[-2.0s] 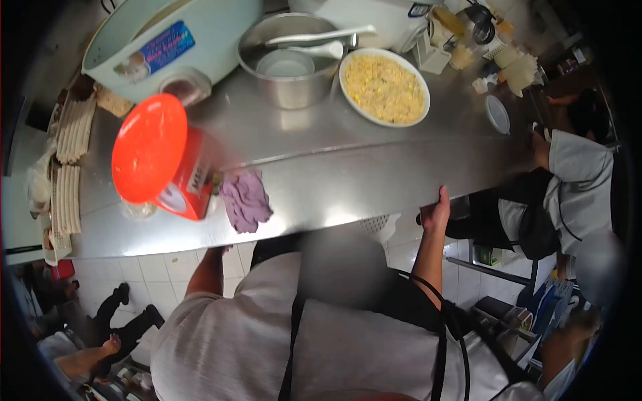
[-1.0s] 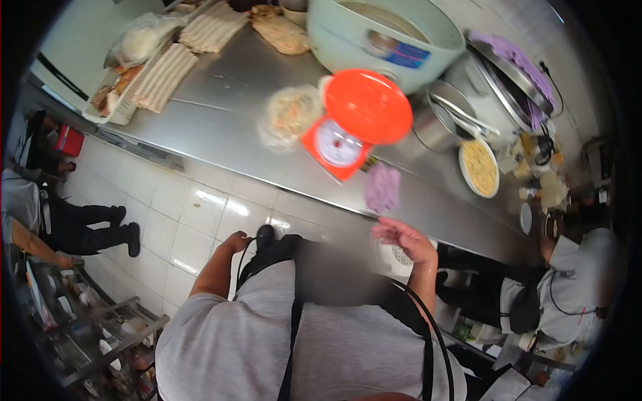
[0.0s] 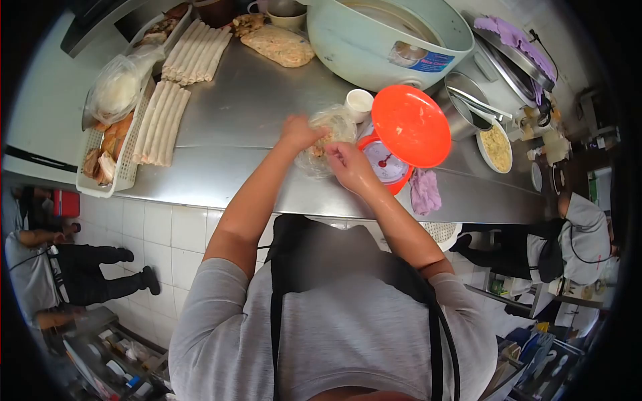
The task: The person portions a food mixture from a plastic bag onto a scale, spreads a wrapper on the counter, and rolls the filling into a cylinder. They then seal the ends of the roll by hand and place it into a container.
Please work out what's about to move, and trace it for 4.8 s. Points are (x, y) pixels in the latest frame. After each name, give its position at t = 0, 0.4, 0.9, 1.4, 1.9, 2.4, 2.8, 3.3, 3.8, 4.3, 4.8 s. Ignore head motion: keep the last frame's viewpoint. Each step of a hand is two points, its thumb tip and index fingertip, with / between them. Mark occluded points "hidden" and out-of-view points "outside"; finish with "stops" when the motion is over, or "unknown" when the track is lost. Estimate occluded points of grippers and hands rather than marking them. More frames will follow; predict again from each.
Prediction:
nearly empty clear plastic bag: (327, 138) (310, 138) (253, 127) (246, 133) (250, 129) (243, 129) (247, 135) (252, 123) (316, 205) (335, 350) (327, 361)
left hand: (318, 127)/(305, 119) (304, 117)/(320, 120) (247, 105)/(266, 110) (240, 133)/(242, 134) (250, 124)/(263, 124) (238, 121)/(253, 119) (244, 141)/(250, 132) (239, 124)/(262, 123) (317, 205)/(333, 213) (329, 350)/(343, 344) (333, 354)/(339, 361)
right hand: (330, 159)/(328, 148) (321, 126)/(317, 121) (289, 125)/(289, 123) (259, 141)/(263, 138) (264, 132)/(267, 130) (267, 132)/(274, 129) (258, 138)/(259, 140) (427, 107)/(437, 104) (307, 230)/(312, 224) (313, 363)/(328, 368) (327, 394)/(329, 395)

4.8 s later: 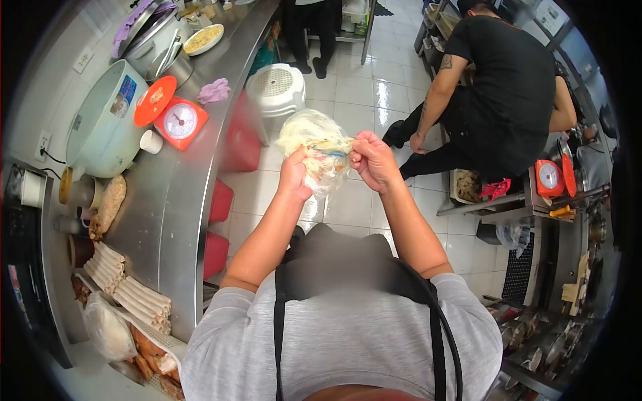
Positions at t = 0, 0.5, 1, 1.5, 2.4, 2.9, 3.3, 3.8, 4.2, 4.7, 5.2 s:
nearly empty clear plastic bag: (315, 148) (239, 128) (165, 155) (170, 153) (489, 246) (523, 240) (547, 237) (566, 242) (565, 246) hidden hidden
left hand: (304, 142)/(319, 138) (234, 133)/(249, 122) (151, 167)/(156, 152) (148, 165)/(157, 147) (490, 255)/(489, 245) (520, 239)/(519, 244) (546, 237)/(556, 236) (561, 239)/(572, 236) (567, 228)/(572, 223) (521, 207)/(518, 192) (407, 255)/(388, 246)
right hand: (354, 142)/(358, 140) (248, 146)/(250, 140) (156, 83)/(158, 84) (176, 93)/(170, 83) (489, 251)/(496, 243) (517, 258)/(527, 250) (546, 239)/(549, 237) (566, 242)/(568, 239) (556, 254)/(557, 254) (496, 234)/(494, 232) (453, 201)/(450, 196)

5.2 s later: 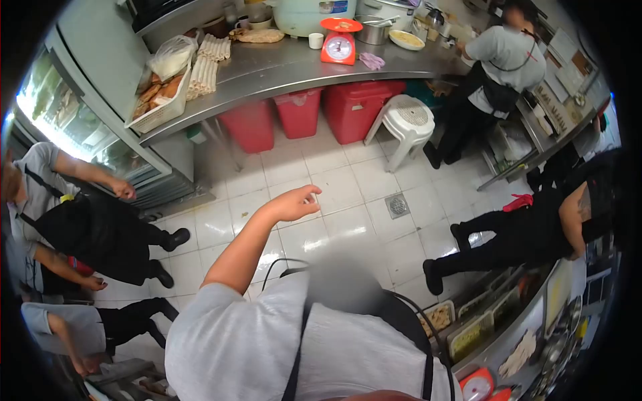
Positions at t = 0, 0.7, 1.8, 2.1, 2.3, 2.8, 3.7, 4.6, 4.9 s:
full plastic bag of filling: (260, 36) (260, 36) (260, 34) (263, 44) (261, 51) (262, 48) (270, 25) (283, 35) (297, 55)
left hand: (318, 209)/(319, 194) (250, 203)/(243, 207) (275, 31)/(270, 29) (271, 42)/(269, 42) (269, 50)/(268, 50) (261, 35)/(251, 27) (270, 7)/(273, 5) (280, 23)/(281, 25) (298, 42)/(298, 45)
right hand: (396, 305)/(399, 302) (365, 54)/(364, 54) (337, 64)/(336, 62) (320, 57)/(320, 56) (282, 43)/(286, 40) (262, 26)/(262, 27) (270, 19)/(271, 20) (283, 21)/(281, 23) (300, 39)/(299, 43)

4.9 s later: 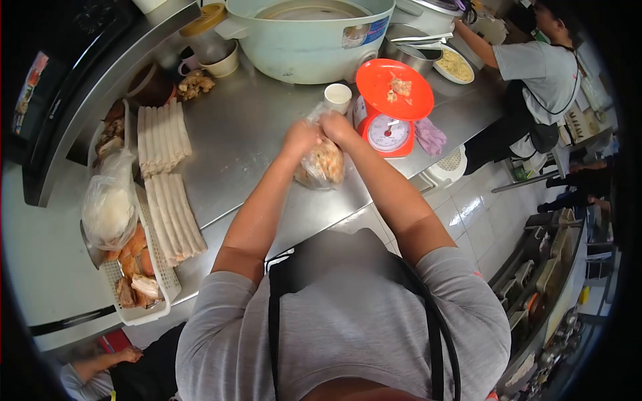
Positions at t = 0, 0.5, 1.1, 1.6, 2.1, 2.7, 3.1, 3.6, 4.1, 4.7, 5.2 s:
full plastic bag of filling: (321, 157) (312, 143) (316, 136) stops
portion of minced filling: (399, 89) (399, 89) (399, 89) (375, 78) (393, 88) stops
left hand: (316, 128)/(315, 131) (305, 123)/(305, 128) (297, 115)/(298, 117) (275, 114)/(277, 111) (269, 122)/(275, 124) (289, 120)/(284, 114) (294, 129)/(288, 123) (292, 130)/(285, 123) (297, 128)/(289, 121) (270, 152)/(261, 145) (135, 231)/(128, 225)
right hand: (317, 118)/(315, 121) (328, 155)/(330, 132) (334, 142)/(334, 127) (376, 80)/(371, 67) (403, 77)/(400, 73) (391, 109)/(387, 103) (325, 136)/(326, 131) (379, 81)/(376, 84) (384, 100)/(379, 99) (349, 108)/(347, 107) (393, 83)/(394, 80)

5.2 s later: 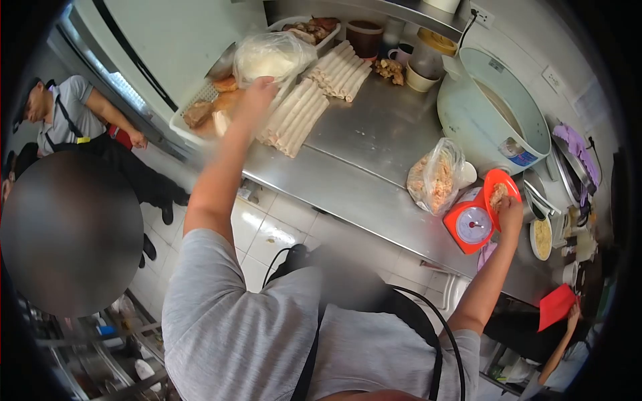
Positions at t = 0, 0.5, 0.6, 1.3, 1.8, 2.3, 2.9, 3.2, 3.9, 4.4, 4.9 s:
thin round white wrapper: hidden (273, 61) (272, 63) (316, 130) (341, 160) (363, 193) (349, 185) stops
portion of minced filling: (499, 195) (499, 195) (499, 195) (499, 195) (499, 195) (499, 195) (506, 195) (434, 167) (345, 182) (346, 185) (355, 189)
left hand: (277, 88)/(274, 80) (284, 53)/(282, 55) (272, 46)/(272, 50) (330, 97)/(335, 100) (347, 121)/(353, 117) (332, 162)/(329, 155) (318, 156)/(312, 143) (318, 159)/(318, 141) (333, 185)/(345, 170) (336, 190)/(350, 175) (346, 195)/(360, 181)
right hand: (506, 197)/(508, 197) (473, 187)/(478, 184) (441, 172)/(446, 168) (343, 122)/(345, 115) (392, 156)/(400, 143) (450, 160)/(453, 156) (505, 184)/(509, 187) (436, 165)/(433, 160) (339, 189)/(350, 174) (342, 193)/(354, 178) (485, 184)/(494, 186)

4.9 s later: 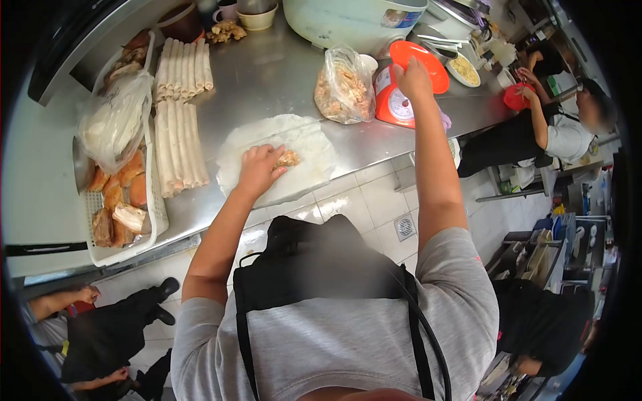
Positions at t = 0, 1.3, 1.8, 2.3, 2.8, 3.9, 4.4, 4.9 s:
portion of minced filling: (284, 158) (267, 163) (288, 158) (284, 159) (288, 159) (281, 160) (293, 157) (266, 163)
left hand: (282, 171)/(283, 148) (268, 172)/(267, 156) (283, 165)/(284, 153) (281, 167)/(281, 155) (294, 165)/(296, 151) (308, 160)/(306, 152) (281, 166)/(278, 158) (261, 171)/(258, 158)
right hand: (396, 64)/(405, 60) (276, 169)/(273, 158) (295, 165)/(293, 153) (286, 164)/(286, 156) (302, 163)/(301, 153) (314, 159)/(312, 148) (312, 162)/(310, 149) (270, 170)/(268, 159)

